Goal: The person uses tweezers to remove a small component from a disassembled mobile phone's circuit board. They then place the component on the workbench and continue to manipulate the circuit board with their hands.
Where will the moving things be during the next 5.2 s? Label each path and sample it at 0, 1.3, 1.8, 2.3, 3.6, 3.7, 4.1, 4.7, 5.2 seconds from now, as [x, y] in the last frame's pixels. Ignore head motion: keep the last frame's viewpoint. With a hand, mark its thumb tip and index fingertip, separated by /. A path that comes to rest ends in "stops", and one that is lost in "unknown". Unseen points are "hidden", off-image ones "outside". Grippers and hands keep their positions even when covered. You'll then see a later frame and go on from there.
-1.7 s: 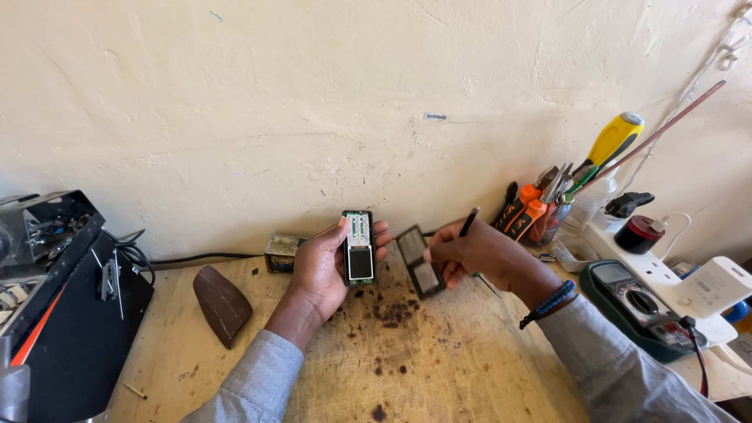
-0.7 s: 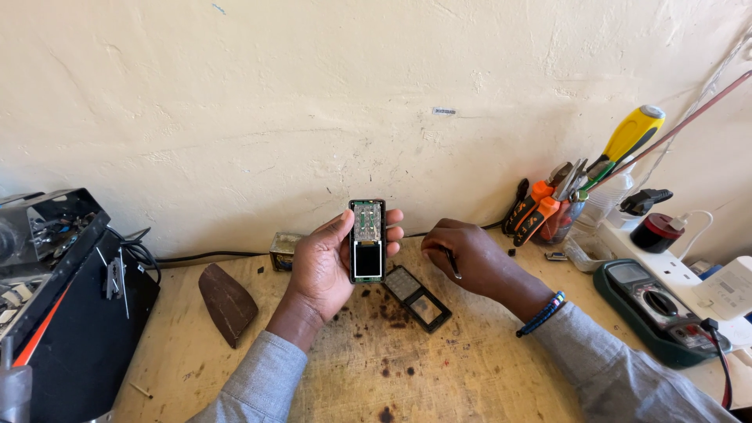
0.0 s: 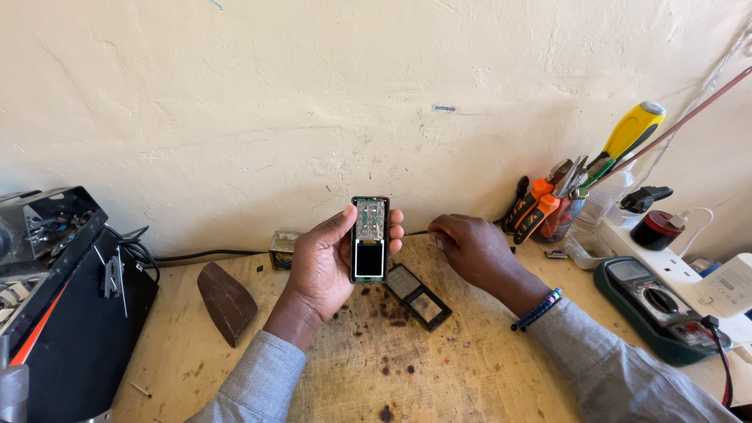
opened phone body with circuit board and screen: [370, 239] [371, 242] [374, 244] [375, 243] [387, 217] [380, 218] [370, 232] [362, 218] [366, 221]
metal tweezers: [439, 243] [421, 238] [433, 245] [434, 249] hidden hidden [426, 252] [450, 193] [452, 197]
left hand: [359, 204]/[380, 207] [364, 201]/[387, 209] [364, 203]/[390, 207] [370, 206]/[390, 214] [362, 193]/[372, 209] [366, 206]/[373, 221] [373, 209]/[373, 231] [316, 192]/[370, 198] [325, 196]/[375, 203]
right hand: [436, 231]/[431, 234] [433, 244]/[436, 243] [435, 248]/[439, 245] [438, 251]/[437, 247] [411, 258]/[417, 228] [396, 263]/[404, 232] [450, 238]/[446, 229] [447, 199]/[447, 191] [429, 222]/[435, 201]

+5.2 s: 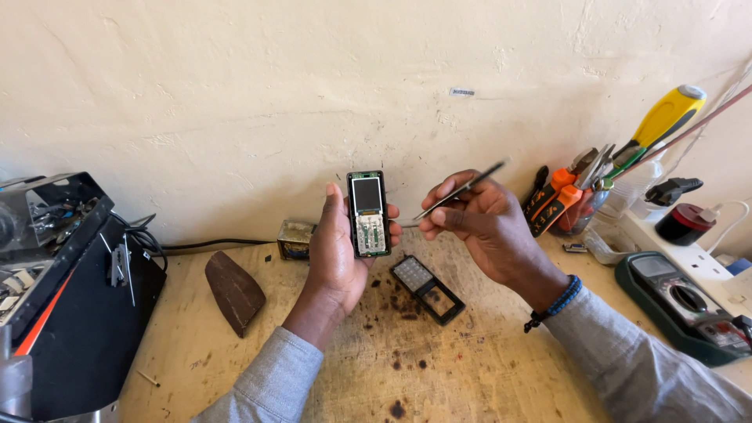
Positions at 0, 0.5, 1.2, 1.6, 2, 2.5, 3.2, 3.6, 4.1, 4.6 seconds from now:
opened phone body with circuit board and screen: [369, 214] [375, 220] [375, 222] [376, 224] [373, 224] [374, 224] [376, 225] [385, 233] stops
metal tweezers: [459, 190] [447, 217] [444, 225] [442, 223] [443, 219] [444, 226] [464, 202] [470, 197] [465, 201] [471, 198]
left hand: [327, 188]/[378, 196] [345, 194]/[384, 197] [348, 199]/[385, 201] [349, 200]/[383, 206] [349, 201]/[389, 201] [351, 199]/[385, 201] [354, 198]/[393, 202] [367, 200]/[409, 211] [373, 202]/[409, 220] [373, 206]/[412, 219]
right hand: [434, 215]/[441, 194] [409, 234]/[407, 216] [407, 238]/[405, 225] [407, 238]/[405, 226] [411, 234]/[406, 219] [403, 238]/[402, 225] [425, 214]/[424, 199] [429, 203]/[428, 188] [428, 207]/[424, 196] [436, 206]/[431, 192]

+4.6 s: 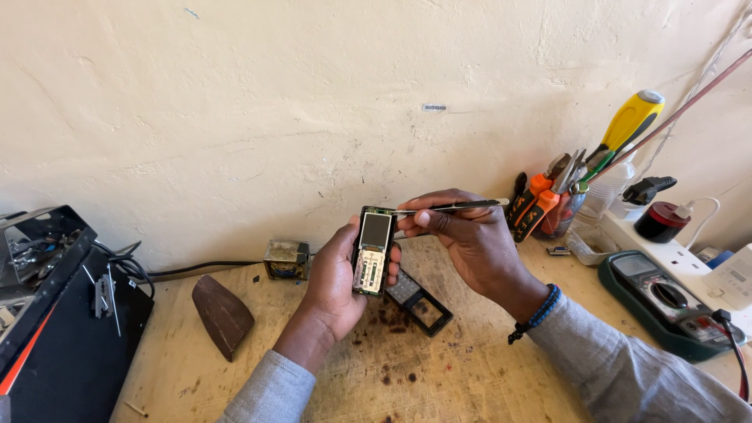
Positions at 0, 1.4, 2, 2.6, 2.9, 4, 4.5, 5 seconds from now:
opened phone body with circuit board and screen: [374, 250] [359, 221] [348, 231] [349, 233] [347, 233] [348, 233] [368, 238] [372, 240]
metal tweezers: [451, 207] [437, 231] [417, 267] [407, 279] [401, 299] [405, 291] [409, 283] [409, 281]
left hand: [358, 220]/[397, 230] [333, 207]/[359, 192] [295, 200]/[339, 204] [303, 213]/[334, 209] [302, 217]/[331, 213] [305, 217]/[331, 212] [331, 213]/[362, 212] [325, 210]/[362, 219]
right hand: [418, 217]/[413, 203] [391, 240]/[387, 230] [381, 257]/[373, 247] [369, 266]/[365, 261] [370, 274]/[359, 268] [372, 268]/[363, 264] [371, 266]/[365, 259] [369, 269]/[365, 257]

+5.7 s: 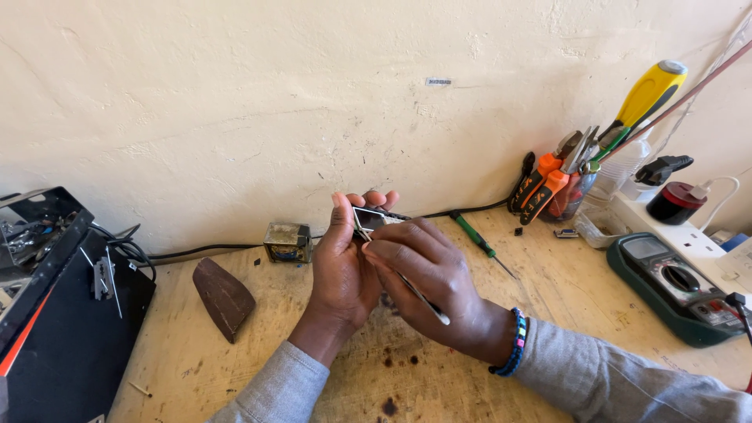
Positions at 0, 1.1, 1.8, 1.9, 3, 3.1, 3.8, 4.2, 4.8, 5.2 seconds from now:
opened phone body with circuit board and screen: [374, 222] [340, 215] [335, 219] [335, 220] [358, 227] [360, 229] [368, 236] [371, 236] [385, 260] [388, 269]
metal tweezers: [403, 278] [438, 235] [414, 265] [408, 271] [406, 251] [407, 251] [414, 243] [418, 240] [440, 192] [424, 182]
left hand: [333, 200]/[359, 205] [265, 189]/[319, 183] [264, 189]/[319, 185] [264, 190]/[318, 188] [308, 184]/[356, 199] [313, 182]/[361, 197] [320, 187]/[362, 208] [337, 179]/[370, 204] [419, 252]/[410, 230] [420, 265]/[408, 245]
right hand: [376, 259]/[365, 250] [400, 221]/[396, 216] [375, 251]/[367, 245] [375, 254]/[365, 249] [367, 251]/[368, 224] [369, 250]/[368, 222] [391, 231]/[377, 215] [397, 226]/[383, 214] [408, 192]/[392, 180] [384, 187]/[367, 185]

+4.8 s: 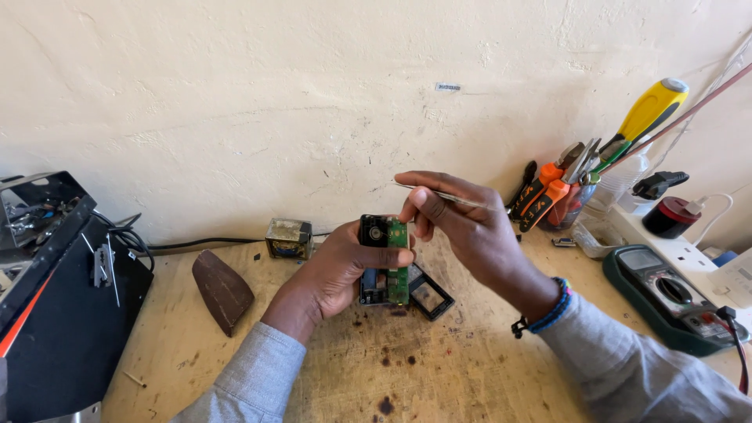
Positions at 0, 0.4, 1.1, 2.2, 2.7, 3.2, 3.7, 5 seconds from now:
opened phone body with circuit board and screen: [385, 261] [387, 270] [382, 273] [391, 252] [381, 237] [385, 246] [381, 256] [383, 270]
metal tweezers: [444, 195] [429, 184] [404, 192] [432, 176] [427, 195] [463, 176] [434, 181] [437, 213]
left hand: [421, 254]/[411, 232] [420, 268]/[408, 247] [419, 272]/[408, 251] [420, 253]/[400, 212] [411, 240]/[391, 207] [420, 235]/[403, 208] [398, 257]/[404, 208] [390, 266]/[412, 229]
right hand: [412, 193]/[396, 181] [388, 188]/[372, 185] [387, 227]/[382, 206] [404, 210]/[407, 192] [397, 212]/[398, 206] [420, 185]/[422, 178] [396, 192]/[392, 181] [416, 247]/[392, 232]

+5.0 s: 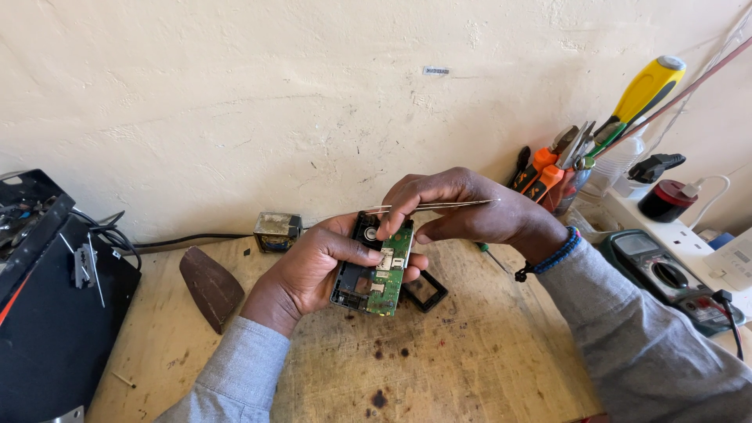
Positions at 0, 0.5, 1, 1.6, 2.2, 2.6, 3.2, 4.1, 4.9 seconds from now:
opened phone body with circuit board and screen: [376, 264] [368, 257] [361, 254] [369, 229] [352, 209] stops
metal tweezers: [430, 206] [429, 196] [425, 198] [429, 194] [444, 182] [436, 197] [421, 194] [416, 203] [414, 201]
left hand: [384, 260]/[406, 222] [365, 198]/[395, 227] [322, 174]/[395, 227] [386, 232]/[384, 201] [365, 202]/[363, 186] [355, 194]/[353, 181] [353, 193]/[353, 181] [353, 194]/[355, 188] [350, 194]/[351, 187]
right hand: [408, 241]/[384, 226] [393, 232]/[384, 217] [385, 223]/[377, 208] [385, 211]/[381, 194] [413, 167]/[398, 160] [397, 185]/[380, 172] [386, 187]/[384, 194] [380, 202]/[380, 200] [376, 204]/[375, 197]

